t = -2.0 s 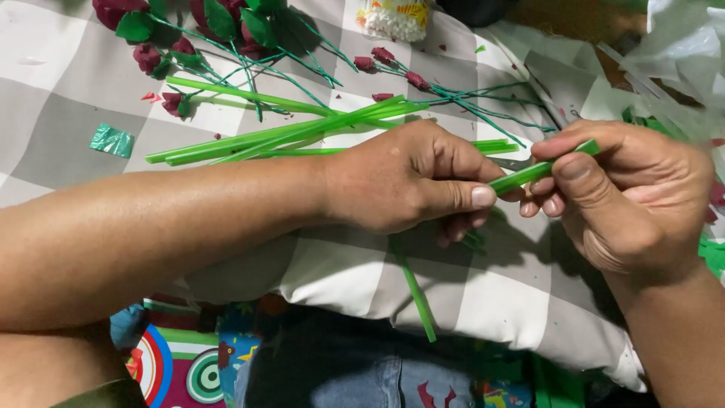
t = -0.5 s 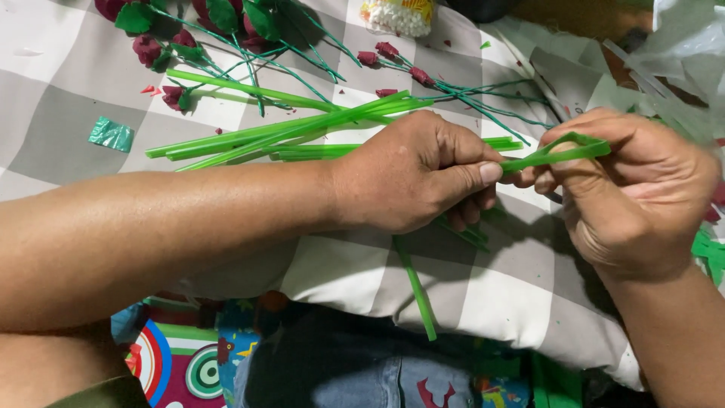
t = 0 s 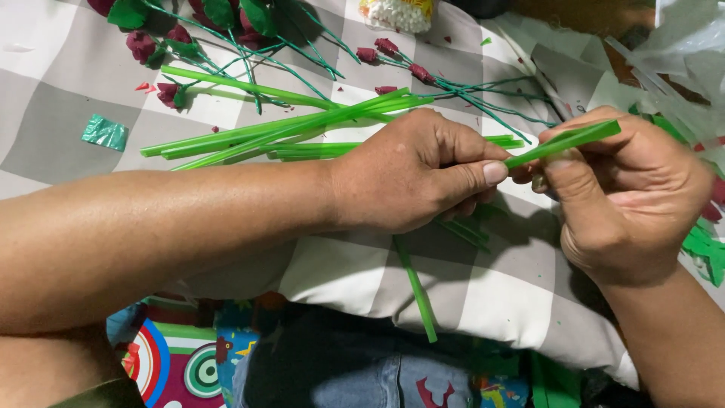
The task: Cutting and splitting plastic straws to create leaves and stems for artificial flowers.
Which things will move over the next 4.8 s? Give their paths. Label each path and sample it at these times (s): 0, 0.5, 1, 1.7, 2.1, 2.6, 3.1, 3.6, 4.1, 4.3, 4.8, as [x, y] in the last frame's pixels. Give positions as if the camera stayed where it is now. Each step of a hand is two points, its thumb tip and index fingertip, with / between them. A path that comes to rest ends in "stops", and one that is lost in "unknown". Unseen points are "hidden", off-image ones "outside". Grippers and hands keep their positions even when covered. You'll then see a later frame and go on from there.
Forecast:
green plastic straw: [551, 148] [552, 158] [577, 146] [585, 144] [590, 147] [593, 145] [589, 145] [600, 146] [624, 140] [624, 147] [605, 135]
left hand: [507, 172]/[486, 206] [502, 183]/[493, 218] [501, 188]/[493, 190] [502, 191]/[485, 189] [506, 190]/[489, 191] [509, 191]/[488, 194] [504, 177]/[476, 188] [511, 187]/[487, 188] [510, 185]/[503, 186] [507, 181]/[500, 182] [501, 169]/[485, 185]
right hand: [552, 143]/[545, 146] [561, 149]/[549, 144] [606, 123]/[590, 130] [613, 128]/[591, 136] [610, 137]/[601, 147] [618, 130]/[608, 142] [553, 158]/[550, 142] [516, 159]/[517, 161] [536, 144]/[537, 152] [534, 149]/[533, 156] [604, 137]/[616, 113]

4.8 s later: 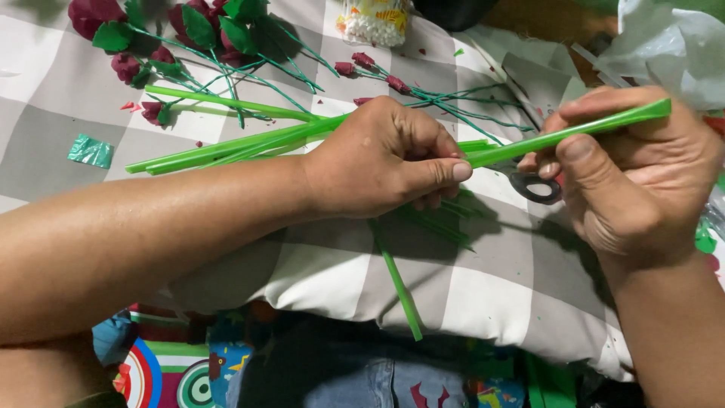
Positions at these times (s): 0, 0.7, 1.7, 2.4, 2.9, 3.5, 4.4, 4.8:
green plastic straw: [563, 136] [563, 95] [566, 147] [557, 147] [555, 147] [574, 132] [569, 126] [549, 123]
left hand: [471, 171]/[458, 187] [452, 109]/[452, 135] [473, 200]/[444, 214] [470, 178]/[437, 195] [461, 178]/[429, 190] [480, 184]/[478, 163] [474, 164]/[467, 159] [457, 142]/[438, 154]
right hand: [563, 138]/[573, 115] [603, 104]/[584, 97] [654, 104]/[633, 112] [635, 163]/[613, 123] [651, 123]/[617, 110] [710, 90]/[684, 95] [704, 90]/[667, 94] [657, 109]/[622, 98]

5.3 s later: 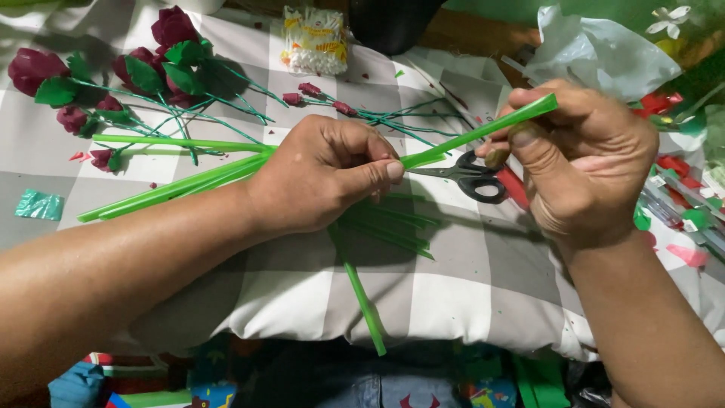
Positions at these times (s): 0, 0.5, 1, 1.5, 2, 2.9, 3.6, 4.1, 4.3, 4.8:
green plastic straw: [476, 134] [476, 152] [476, 153] [481, 156] [491, 152] [467, 139] [436, 171] [396, 120] [383, 105] [366, 94]
left hand: [400, 169]/[389, 186] [404, 184]/[389, 203] [403, 187]/[389, 201] [407, 192]/[390, 206] [417, 196]/[399, 209] [392, 164]/[379, 172] [417, 196]/[429, 170] [378, 138]/[368, 146] [368, 120]/[367, 133] [350, 100]/[366, 129]
right hand: [510, 127]/[515, 102] [519, 136]/[520, 110] [512, 139]/[515, 110] [537, 124]/[525, 115] [564, 120]/[552, 103] [546, 112]/[524, 106] [470, 157]/[459, 151] [489, 192]/[469, 180] [487, 194]/[467, 159] [489, 202]/[477, 179]

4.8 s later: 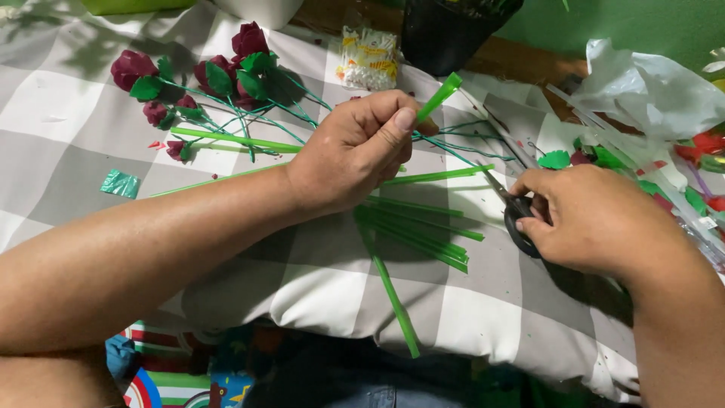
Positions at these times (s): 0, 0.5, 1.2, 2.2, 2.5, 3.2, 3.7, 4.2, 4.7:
green plastic straw: [426, 110] [438, 130] [446, 138] [449, 170] [449, 171] [460, 244] [432, 292] stops
black-handled scissors: [512, 205] [496, 184] [506, 209] [506, 224] [501, 225] [551, 140] [516, 189] [513, 214] [516, 217]
left hand: [412, 114]/[420, 142] [426, 133]/[412, 167] [431, 138]/[420, 175] [438, 162]/[429, 187] [440, 161]/[431, 188] [441, 243]/[445, 235] [408, 173]/[418, 174] [392, 191]/[382, 189] [431, 158]/[426, 154]
right hand: [529, 224]/[517, 201] [483, 218]/[483, 181] [543, 263]/[481, 214] [532, 276]/[477, 236] [527, 284]/[474, 234] [539, 158]/[551, 133] [542, 212]/[511, 182] [543, 226]/[508, 206] [497, 198]/[506, 152]

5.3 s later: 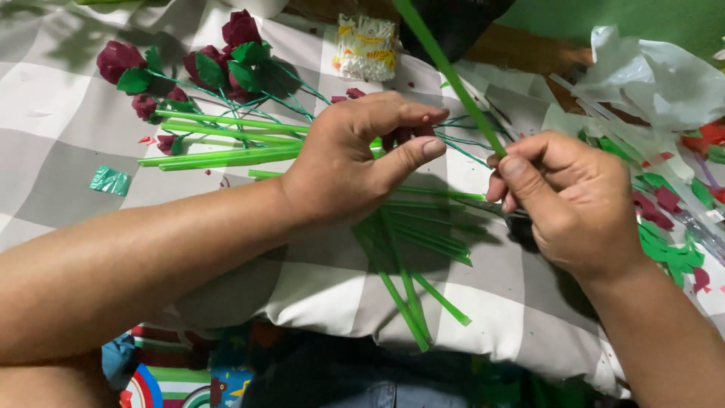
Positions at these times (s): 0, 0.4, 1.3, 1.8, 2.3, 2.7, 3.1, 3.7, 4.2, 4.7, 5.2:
green plastic straw: [447, 70] [404, 85] [444, 193] [470, 187] [479, 187] [478, 191] [476, 175] [440, 143] [462, 173] [475, 200] [461, 159]
left hand: [440, 147]/[445, 116] [436, 140]/[418, 142] [409, 202]/[388, 207] [406, 225]/[381, 218] [408, 231]/[383, 223] [405, 232]/[378, 224] [419, 200]/[405, 199] [441, 158]/[459, 131] [457, 193]/[442, 206] [462, 214]/[464, 208] [445, 170]/[450, 166]
right hand: [506, 163]/[499, 165] [469, 190]/[465, 207] [485, 184]/[483, 169] [497, 170]/[501, 163] [513, 172]/[551, 170] [503, 181]/[545, 134] [515, 160]/[537, 146] [462, 199]/[483, 198] [500, 191]/[505, 165] [506, 199]/[500, 186] [514, 170]/[516, 161]

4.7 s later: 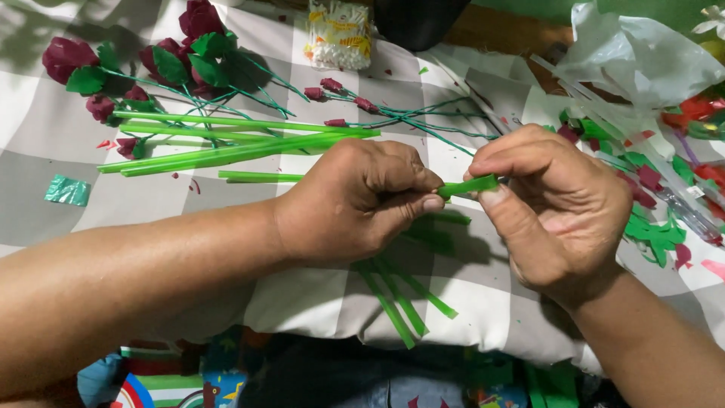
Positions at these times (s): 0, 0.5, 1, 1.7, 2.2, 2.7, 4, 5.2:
black-handled scissors: [500, 204] [500, 204] [493, 204] [503, 194] [469, 202] [472, 195] [469, 212] [483, 209]
green plastic straw: [455, 189] [440, 146] [416, 113] [409, 102] [419, 116] [426, 147] [432, 159] [410, 258]
left hand: [442, 205]/[444, 198] [423, 159]/[428, 154] [400, 130]/[407, 125] [391, 120]/[404, 126] [402, 135]/[407, 144] [412, 158]/[423, 154] [417, 167]/[416, 170] [363, 174]/[347, 169]
right hand: [486, 187]/[480, 173] [494, 156]/[496, 146] [528, 220]/[506, 201] [533, 205]/[504, 182] [491, 251]/[456, 209] [495, 248]/[459, 204] [485, 254]/[454, 207] [516, 219]/[477, 199]

